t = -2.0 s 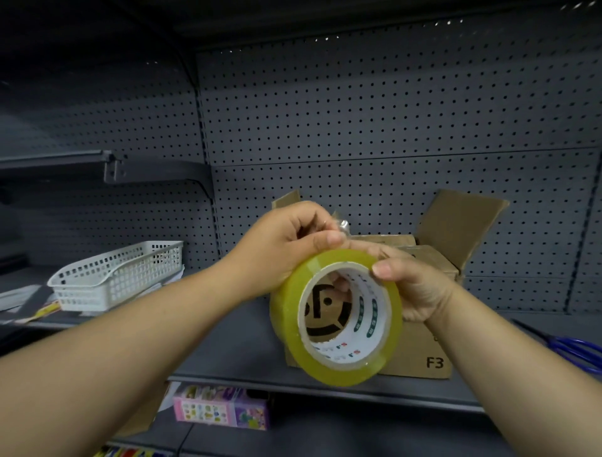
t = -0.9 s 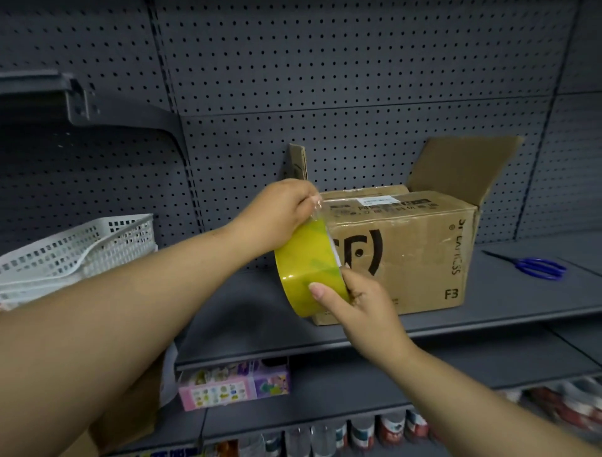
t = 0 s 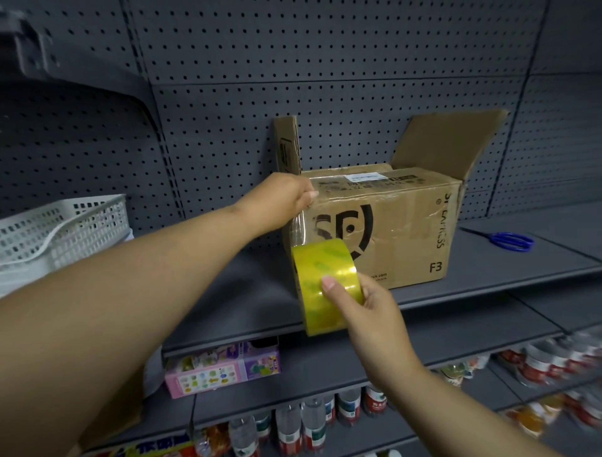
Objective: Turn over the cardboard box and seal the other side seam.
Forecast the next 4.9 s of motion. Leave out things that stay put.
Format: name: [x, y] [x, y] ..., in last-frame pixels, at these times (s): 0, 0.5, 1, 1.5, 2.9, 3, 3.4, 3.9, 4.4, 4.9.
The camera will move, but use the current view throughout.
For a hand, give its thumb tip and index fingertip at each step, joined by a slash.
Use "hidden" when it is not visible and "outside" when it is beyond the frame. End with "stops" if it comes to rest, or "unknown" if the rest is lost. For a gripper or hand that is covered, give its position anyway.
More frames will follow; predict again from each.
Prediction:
yellowish packing tape roll: [327, 286] [311, 276] [308, 275] [308, 276] [283, 275] [282, 275] [285, 280] [287, 292] [286, 282] [288, 282]
SF Express cardboard box: [373, 229] [373, 229] [373, 229] [373, 229] [385, 232] stops
left hand: [315, 188]/[308, 198] [316, 195]/[307, 190] [315, 205]/[309, 202] [297, 208]/[303, 198] [288, 204]/[318, 207] [287, 205]/[317, 211] [288, 203]/[313, 206] [293, 206]/[312, 209] [298, 199]/[311, 189] [293, 185]/[298, 194]
right hand: [322, 278]/[315, 281] [306, 263]/[300, 272] [302, 263]/[297, 268] [305, 262]/[294, 265] [282, 254]/[278, 262] [283, 253]/[278, 261] [296, 271]/[281, 265] [294, 263]/[288, 279] [295, 260]/[289, 276] [296, 257]/[289, 272]

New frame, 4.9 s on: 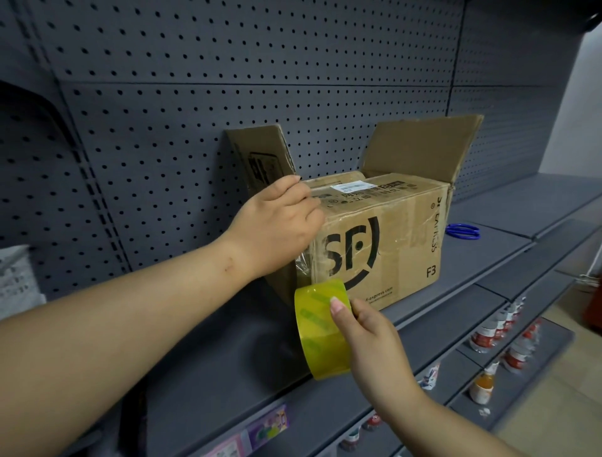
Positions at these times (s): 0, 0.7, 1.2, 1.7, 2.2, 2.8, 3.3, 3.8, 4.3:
yellowish packing tape roll: [325, 329] [331, 323] [330, 326] [321, 329] [322, 331] [330, 325] [337, 339] [336, 338] [340, 335]
left hand: [305, 207]/[306, 216] [310, 243]/[299, 218] [304, 222]/[304, 227] [306, 224]/[302, 210] [302, 255]/[332, 250] [303, 247]/[330, 243] [308, 259]/[333, 239] [314, 263]/[335, 260] [312, 274]/[338, 265]
right hand: [331, 296]/[319, 315] [338, 291]/[327, 315] [340, 290]/[328, 312] [326, 291]/[318, 318] [329, 292]/[314, 310] [336, 310]/[317, 309] [325, 292]/[324, 312] [327, 301]/[325, 307] [346, 297]/[326, 313]

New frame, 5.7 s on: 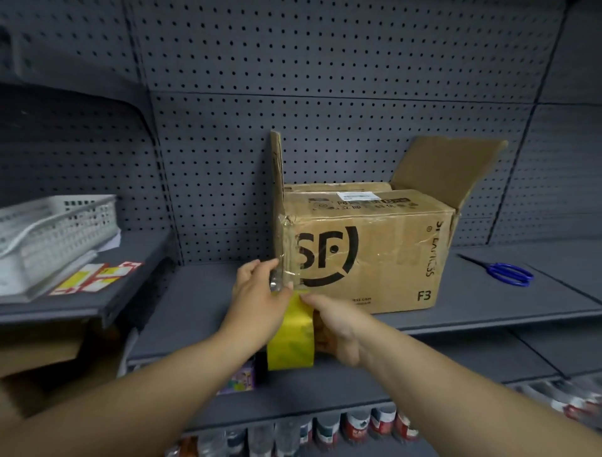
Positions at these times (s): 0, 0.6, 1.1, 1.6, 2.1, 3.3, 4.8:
yellowish packing tape roll: [291, 334] [305, 343] [305, 343] [322, 340] [279, 336] [280, 334] [277, 364]
blue-handled scissors: [501, 271] [501, 271] [495, 266] [500, 278] [507, 300] [330, 283] [320, 285]
left hand: [288, 276]/[278, 253] [349, 294]/[345, 257] [429, 273]/[417, 250] [357, 273]/[339, 254] [289, 282]/[282, 300] [278, 291]/[280, 300] [290, 312]/[294, 315]
right hand: [298, 294]/[289, 307] [459, 254]/[447, 265] [510, 276]/[506, 276] [492, 281]/[501, 286] [480, 311]/[455, 315] [309, 287]/[337, 302] [290, 292]/[312, 307]

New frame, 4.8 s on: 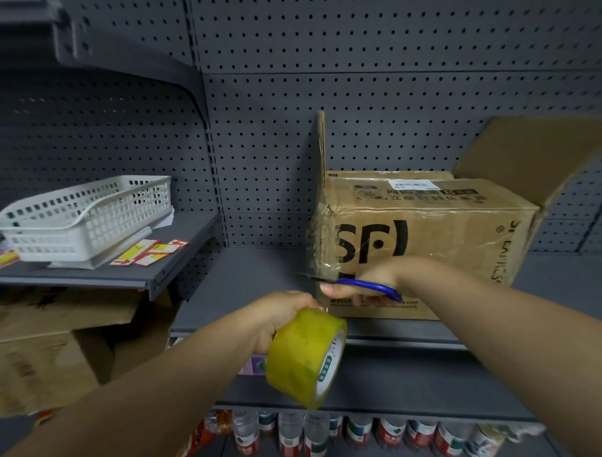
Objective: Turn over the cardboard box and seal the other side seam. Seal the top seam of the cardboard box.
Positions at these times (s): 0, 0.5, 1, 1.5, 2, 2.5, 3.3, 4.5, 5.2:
yellowish packing tape roll: [307, 357] [398, 369] outside [593, 275] [575, 265] [572, 251] [563, 268] [526, 284] [526, 284]
blue-handled scissors: [354, 284] [557, 309] outside outside outside outside outside hidden hidden
left hand: [323, 306]/[327, 309] [415, 310]/[426, 314] outside outside outside/[587, 238] [594, 260]/[555, 207] [599, 258]/[572, 228] [502, 267]/[496, 274] [338, 246]/[302, 222]
right hand: [324, 286]/[349, 303] [482, 332]/[511, 339] outside [596, 235]/[579, 239] [590, 240]/[584, 239] outside [592, 249]/[599, 256] [501, 205]/[488, 211] [332, 214]/[325, 216]

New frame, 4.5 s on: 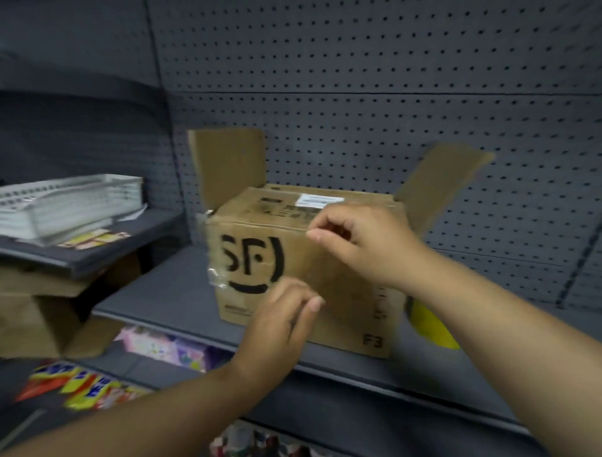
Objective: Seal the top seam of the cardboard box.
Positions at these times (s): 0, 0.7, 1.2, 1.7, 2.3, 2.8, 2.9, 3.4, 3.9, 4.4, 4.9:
SF Express cardboard box: [306, 270] [319, 273] [319, 268] [330, 260] [331, 263] [320, 266] [320, 266] [324, 272] [327, 268] stops
left hand: [318, 294]/[324, 302] [204, 253]/[205, 228] [206, 253]/[209, 228] [223, 255]/[213, 229] [230, 255]/[210, 228] [205, 252]/[210, 226] [199, 254]/[207, 229] [223, 257]/[212, 234] [222, 262]/[217, 240] [228, 272]/[226, 247] [220, 268]/[214, 244]
right hand: [305, 231]/[303, 235] [208, 223]/[218, 225] [211, 224]/[216, 228] [198, 224]/[223, 219] [207, 215]/[217, 223] [203, 222]/[209, 226] [210, 221]/[222, 231] [207, 225]/[211, 235] [208, 242]/[212, 247] [213, 248]/[223, 257] [211, 242]/[218, 242]

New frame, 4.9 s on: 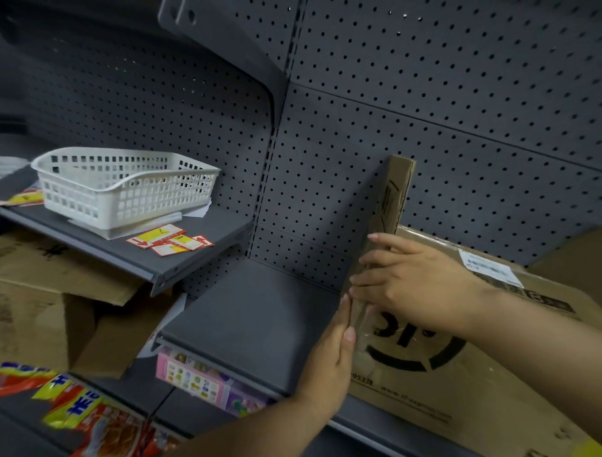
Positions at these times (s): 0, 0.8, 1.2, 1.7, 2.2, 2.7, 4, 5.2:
yellowish packing tape roll: [590, 449] [590, 449] [590, 449] [590, 449] [590, 449] [590, 449] [590, 449] outside
SF Express cardboard box: [475, 349] [476, 349] [470, 356] [487, 351] [487, 351] [483, 352] [452, 338] [440, 338]
left hand: [353, 323]/[346, 290] [375, 326]/[359, 283] [377, 332]/[350, 281] [501, 364]/[463, 301] outside outside/[597, 338] outside outside
right hand: [369, 296]/[359, 291] [376, 270]/[379, 277] [383, 275]/[354, 242] outside outside outside [576, 401]/[563, 409] outside

